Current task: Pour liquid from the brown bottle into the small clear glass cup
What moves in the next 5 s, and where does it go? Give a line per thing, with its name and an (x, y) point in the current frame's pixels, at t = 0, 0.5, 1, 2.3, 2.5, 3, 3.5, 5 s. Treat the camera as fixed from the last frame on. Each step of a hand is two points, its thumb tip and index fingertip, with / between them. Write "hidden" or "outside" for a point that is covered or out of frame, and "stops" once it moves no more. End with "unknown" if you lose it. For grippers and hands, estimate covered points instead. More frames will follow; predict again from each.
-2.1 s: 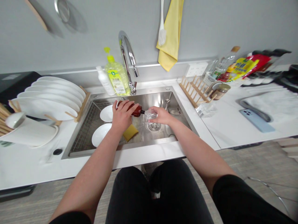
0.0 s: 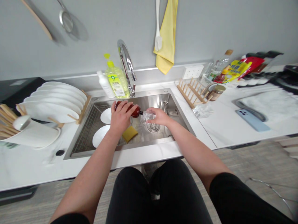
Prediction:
brown bottle: (130, 109) (130, 108) (130, 107) (133, 102) (134, 101) (136, 98) (141, 96) (115, 123)
left hand: (129, 114)/(138, 106) (129, 113)/(138, 105) (130, 112)/(139, 104) (131, 108)/(143, 101) (132, 107)/(145, 101) (135, 103)/(147, 99) (140, 101)/(151, 99) (125, 127)/(112, 114)
right hand: (146, 123)/(146, 113) (146, 122)/(146, 113) (146, 121)/(146, 112) (146, 119)/(146, 109) (146, 119)/(146, 108) (147, 118)/(147, 107) (147, 118)/(148, 106) (148, 122)/(148, 109)

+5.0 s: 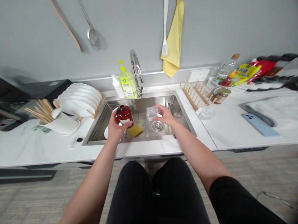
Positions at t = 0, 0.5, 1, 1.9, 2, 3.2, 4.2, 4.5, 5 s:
brown bottle: (124, 117) (41, 140) (41, 142) (40, 146) stops
small clear glass cup: (152, 113) (150, 118) (149, 134) (148, 171) (147, 180) outside outside outside outside
white pump top with tube: hidden hidden hidden (38, 155) (45, 173) outside outside outside outside
left hand: (132, 122)/(122, 110) (55, 141)/(35, 140) unknown
right hand: (152, 119)/(153, 108) (151, 123)/(154, 113) (151, 136)/(157, 123) (150, 169)/(156, 146) (149, 176)/(155, 150) (146, 220)/(154, 181) outside/(151, 197) outside/(150, 199) outside/(152, 198)

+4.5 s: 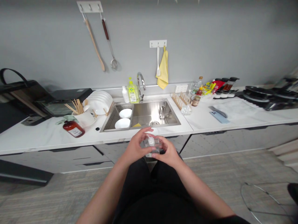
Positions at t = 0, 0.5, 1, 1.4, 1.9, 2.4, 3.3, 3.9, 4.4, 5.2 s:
small clear glass cup: (153, 146) (152, 147) (153, 145) (153, 145) (153, 145) (154, 145) (190, 118) stops
white pump top with tube: (151, 141) (151, 141) (152, 139) (151, 139) (152, 139) (153, 139) (195, 116) stops
black bottle cap: (97, 129) (97, 129) (97, 129) (97, 129) (97, 129) (97, 129) (97, 129) (97, 129) (97, 129) (63, 121)
left hand: (153, 148)/(150, 129) (150, 144)/(149, 127) (155, 147)/(150, 128) (156, 146)/(151, 127) (156, 145)/(150, 128) (154, 143)/(150, 128) (130, 125)/(129, 123) (126, 124)/(125, 122) (98, 129)/(97, 126) (67, 119)/(64, 121)
right hand: (150, 156)/(153, 138) (151, 155)/(153, 138) (152, 154)/(154, 137) (151, 154)/(153, 138) (152, 154)/(153, 137) (154, 153)/(154, 137) (187, 117)/(196, 116) (176, 119)/(179, 120) (156, 127)/(157, 126) (158, 126)/(158, 125)

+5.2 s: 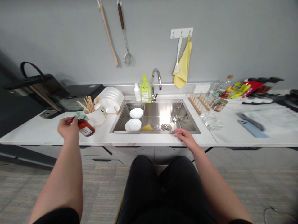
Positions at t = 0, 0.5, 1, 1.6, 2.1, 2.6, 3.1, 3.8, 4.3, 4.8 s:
brown bottle: (85, 128) (86, 128) (85, 124) (161, 110) (162, 113) (162, 113) (162, 113) (162, 113) (183, 119) (229, 132)
black bottle cap: (74, 119) (76, 122) (76, 120) (157, 103) (159, 107) (159, 109) (157, 109) (158, 110) (186, 116) (236, 126)
left hand: (78, 118)/(75, 120) (83, 122)/(78, 121) (91, 122)/(78, 118) (161, 108)/(156, 103) (159, 109)/(158, 108) (158, 110)/(158, 108) (157, 112)/(158, 108) (158, 113)/(158, 109) (156, 127)/(156, 124) (155, 127)/(155, 125)
right hand: (175, 134)/(174, 133) (175, 134)/(174, 133) (174, 134)/(174, 133) (160, 115)/(160, 103) (160, 118)/(160, 109) (161, 118)/(161, 109) (162, 118)/(160, 109) (163, 118)/(161, 109) (177, 122)/(187, 113) (221, 132)/(236, 129)

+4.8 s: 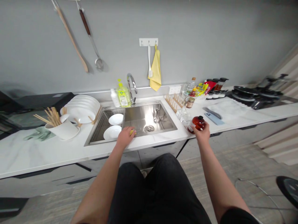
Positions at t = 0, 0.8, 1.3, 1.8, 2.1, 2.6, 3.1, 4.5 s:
brown bottle: (197, 124) (194, 123) (194, 123) (198, 126) (174, 139) (154, 143) (152, 146) (155, 134)
black bottle cap: (201, 118) (198, 116) (198, 116) (202, 119) (172, 130) (147, 138) (143, 141) (79, 141)
left hand: (135, 131)/(135, 129) (133, 130)/(134, 129) (132, 129)/(133, 131) (131, 130)/(132, 129) (141, 129)/(142, 124) (151, 139)/(149, 138) (147, 141)/(146, 140) (84, 141)/(79, 140)
right hand: (191, 125)/(202, 121) (158, 131)/(158, 131) (193, 128)/(197, 127) (188, 127)/(198, 125) (167, 145)/(170, 132) (152, 156)/(150, 139) (150, 158)/(148, 140) (150, 140)/(156, 128)

